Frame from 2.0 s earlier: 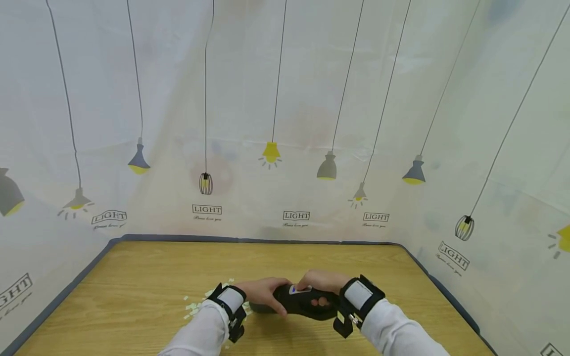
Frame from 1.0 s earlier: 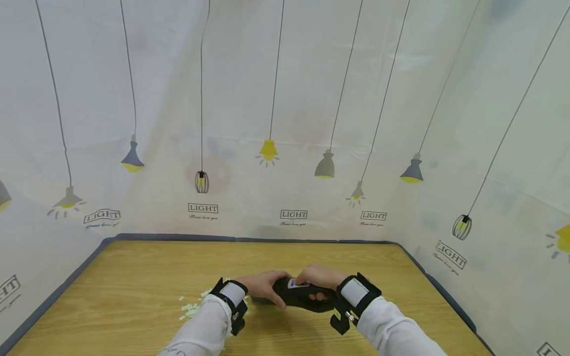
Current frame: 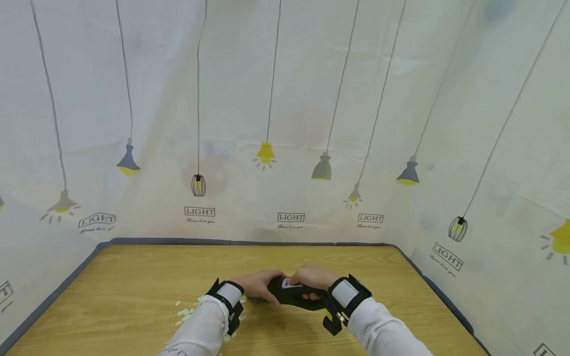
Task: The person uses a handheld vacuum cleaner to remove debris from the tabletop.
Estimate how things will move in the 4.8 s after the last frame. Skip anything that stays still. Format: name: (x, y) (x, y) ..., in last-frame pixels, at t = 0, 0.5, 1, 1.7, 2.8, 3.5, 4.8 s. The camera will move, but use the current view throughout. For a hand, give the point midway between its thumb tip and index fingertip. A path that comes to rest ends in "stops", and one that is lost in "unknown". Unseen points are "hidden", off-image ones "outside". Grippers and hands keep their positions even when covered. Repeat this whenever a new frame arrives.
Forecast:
black handheld vacuum cleaner: (287, 294) (284, 294) (281, 294) (278, 296) (282, 302) (280, 306) (275, 313)
left hand: (286, 287) (283, 286) (282, 287) (278, 289) (282, 295) (280, 301) (275, 307)
right hand: (292, 282) (290, 280) (286, 279) (283, 279) (290, 283) (288, 287) (283, 294)

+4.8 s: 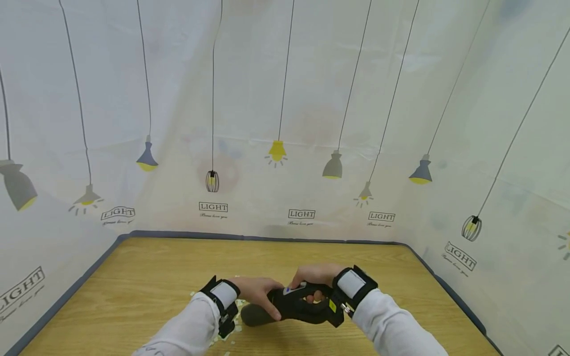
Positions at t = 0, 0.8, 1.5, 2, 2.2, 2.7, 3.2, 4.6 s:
black handheld vacuum cleaner: (286, 306) (280, 311) (275, 314) (273, 317) (271, 318) (270, 318) (270, 323) (257, 327)
left hand: (286, 300) (280, 307) (276, 309) (274, 312) (271, 313) (271, 316) (272, 320) (260, 321)
right hand: (294, 288) (288, 292) (283, 295) (280, 298) (278, 298) (278, 300) (279, 303) (264, 309)

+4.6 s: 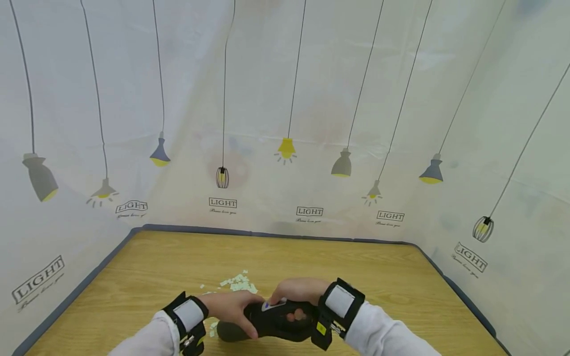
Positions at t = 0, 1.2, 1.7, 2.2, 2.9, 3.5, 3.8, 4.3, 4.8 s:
black handheld vacuum cleaner: (265, 320) (253, 315) (256, 310) (258, 306) (262, 301) (266, 298) (268, 296) (272, 293) (275, 291)
left hand: (268, 315) (256, 308) (258, 303) (261, 300) (265, 296) (269, 293) (271, 291) (275, 288) (279, 286)
right hand: (273, 303) (260, 297) (264, 294) (266, 290) (269, 286) (273, 283) (274, 281) (278, 280) (281, 278)

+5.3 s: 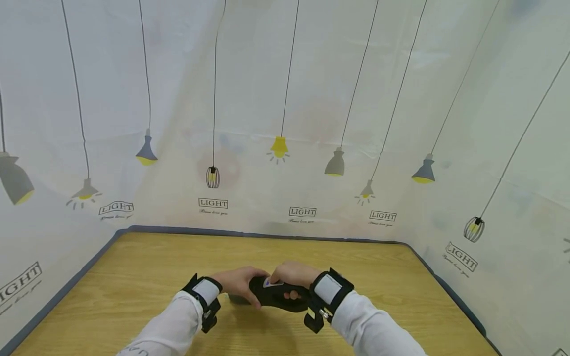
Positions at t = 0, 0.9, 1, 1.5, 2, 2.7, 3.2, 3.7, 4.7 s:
black handheld vacuum cleaner: (267, 294) (273, 290) (272, 289) (273, 288) (275, 287) (275, 284) (275, 283) (272, 280) (269, 276)
left hand: (270, 288) (275, 284) (274, 283) (274, 283) (276, 281) (276, 279) (275, 277) (273, 275) (269, 272)

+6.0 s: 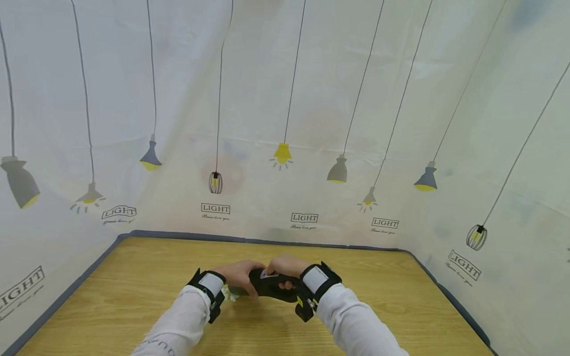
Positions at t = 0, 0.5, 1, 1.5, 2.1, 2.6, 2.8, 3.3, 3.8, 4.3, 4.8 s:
black handheld vacuum cleaner: (266, 285) (271, 287) (270, 289) (264, 288) (260, 287) (257, 287) (255, 288) (252, 288) (249, 290) (250, 294) (252, 300)
left hand: (267, 281) (271, 285) (270, 287) (264, 286) (260, 284) (258, 284) (256, 284) (252, 286) (249, 288) (252, 292) (253, 297)
right hand: (270, 271) (275, 273) (275, 274) (268, 274) (263, 273) (260, 273) (258, 273) (255, 274) (252, 275) (254, 278) (258, 284)

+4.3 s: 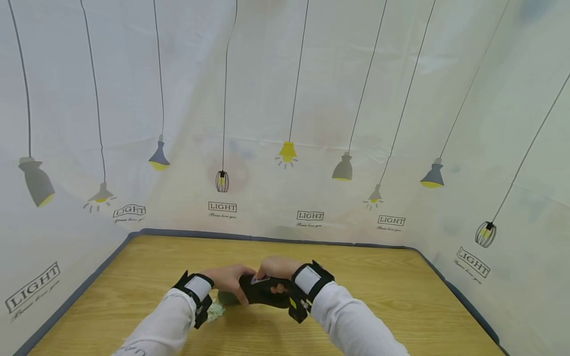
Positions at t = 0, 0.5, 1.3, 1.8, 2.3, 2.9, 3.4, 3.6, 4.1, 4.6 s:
black handheld vacuum cleaner: (256, 291) (258, 296) (255, 310) (252, 313) (247, 313) (242, 305) (239, 304) (238, 304) (237, 303) (241, 296)
left hand: (258, 288) (260, 294) (259, 306) (255, 308) (252, 308) (248, 302) (243, 300) (242, 300) (241, 298) (244, 292)
right hand: (261, 275) (264, 280) (261, 294) (257, 298) (252, 299) (247, 292) (243, 290) (243, 290) (242, 289) (245, 282)

